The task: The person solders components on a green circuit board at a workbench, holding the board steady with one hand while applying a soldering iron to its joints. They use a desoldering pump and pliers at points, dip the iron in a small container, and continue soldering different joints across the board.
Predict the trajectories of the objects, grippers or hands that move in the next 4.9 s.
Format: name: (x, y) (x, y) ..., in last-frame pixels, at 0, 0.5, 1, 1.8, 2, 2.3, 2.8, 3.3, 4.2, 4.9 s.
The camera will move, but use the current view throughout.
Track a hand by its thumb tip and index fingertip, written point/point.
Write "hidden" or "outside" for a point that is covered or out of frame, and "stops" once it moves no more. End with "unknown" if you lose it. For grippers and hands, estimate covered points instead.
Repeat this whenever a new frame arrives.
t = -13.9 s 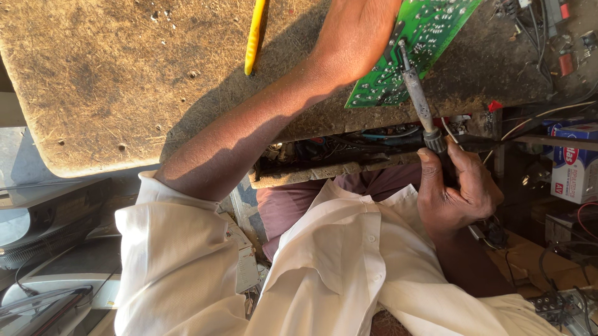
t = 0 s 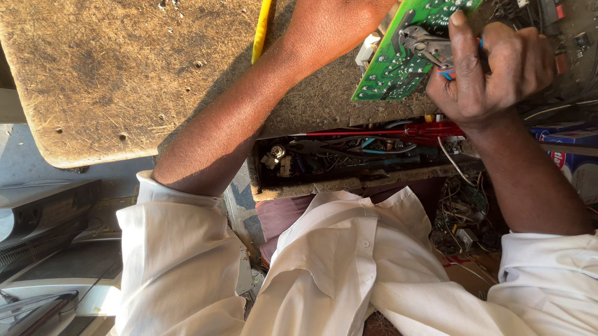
green circuit board: hidden hidden (404, 50) (380, 57) (388, 55) (412, 46) stops
soldering iron: hidden hidden hidden hidden hidden outside (579, 87) (507, 112) (494, 116) (496, 113)
pliers with red and blue handles: (437, 52) (468, 60) (372, 171) (340, 156) stops
right hand: (469, 44)/(460, 15) (478, 39)/(501, 6) (354, 195)/(364, 154) (455, 145)/(473, 147) (597, 94)/outside outside outside (530, 147)/(559, 133) (505, 154)/(531, 144) (510, 151)/(538, 140)

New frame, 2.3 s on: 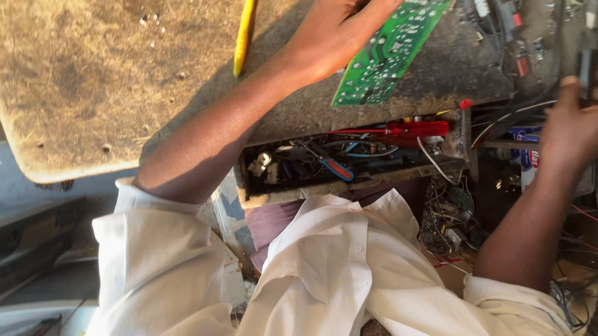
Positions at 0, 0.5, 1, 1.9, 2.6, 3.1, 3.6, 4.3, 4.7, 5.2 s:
soldering iron: (587, 73) (545, 88) (479, 113) (468, 117) (469, 114) (462, 117) (450, 126) (435, 133) stops
left hand: outside/(377, 21) (374, 5)/(365, 29) (371, 7)/(369, 22) (371, 14)/(380, 13) (371, 14)/(376, 18) (370, 16)/(382, 18) (368, 15)/(379, 14) (367, 16)/(383, 3) (363, 14)/(374, 19) (362, 12)/(372, 19)
right hand: (569, 88)/(573, 101) (575, 151)/(575, 148) (503, 145)/(527, 130) (480, 153)/(503, 141) (486, 150)/(508, 138) (474, 158)/(504, 139) (463, 153)/(488, 147) (441, 163)/(467, 160) (439, 164)/(465, 159) (438, 161)/(461, 152)

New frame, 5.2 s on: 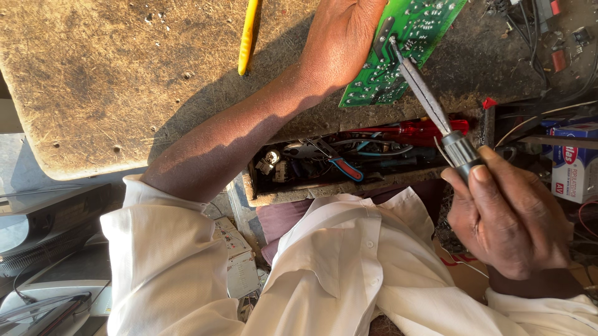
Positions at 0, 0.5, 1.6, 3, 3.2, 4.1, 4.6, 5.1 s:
left hand: (377, 1)/(389, 7) outside/(386, 13) outside/(379, 20) outside/(370, 18) outside/(366, 22) outside/(366, 25) outside/(370, 21) outside/(378, 20)
right hand: (454, 164)/(479, 158) (464, 167)/(493, 154) (460, 169)/(504, 157) (455, 163)/(501, 155) (454, 161)/(501, 154) (462, 162)/(499, 149) (461, 161)/(494, 146) (471, 175)/(497, 153)

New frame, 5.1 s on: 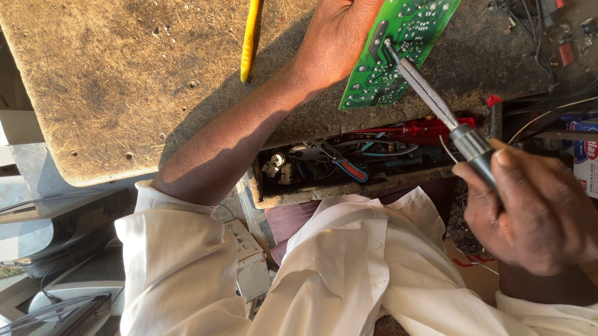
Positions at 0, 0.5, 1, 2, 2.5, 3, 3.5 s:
soldering iron: (457, 129) (455, 130) (457, 130) (455, 133) (454, 138) stops
left hand: outside/(379, 21) outside/(369, 28) (370, 2)/(370, 30) (371, 10)/outside (375, 0)/(380, 9) (367, 1)/(384, 7) (369, 3)/(379, 11)
right hand: (476, 174)/(501, 151) (467, 171)/(502, 154) (470, 168)/(503, 153) (464, 171)/(497, 159) (462, 176)/(495, 163) stops

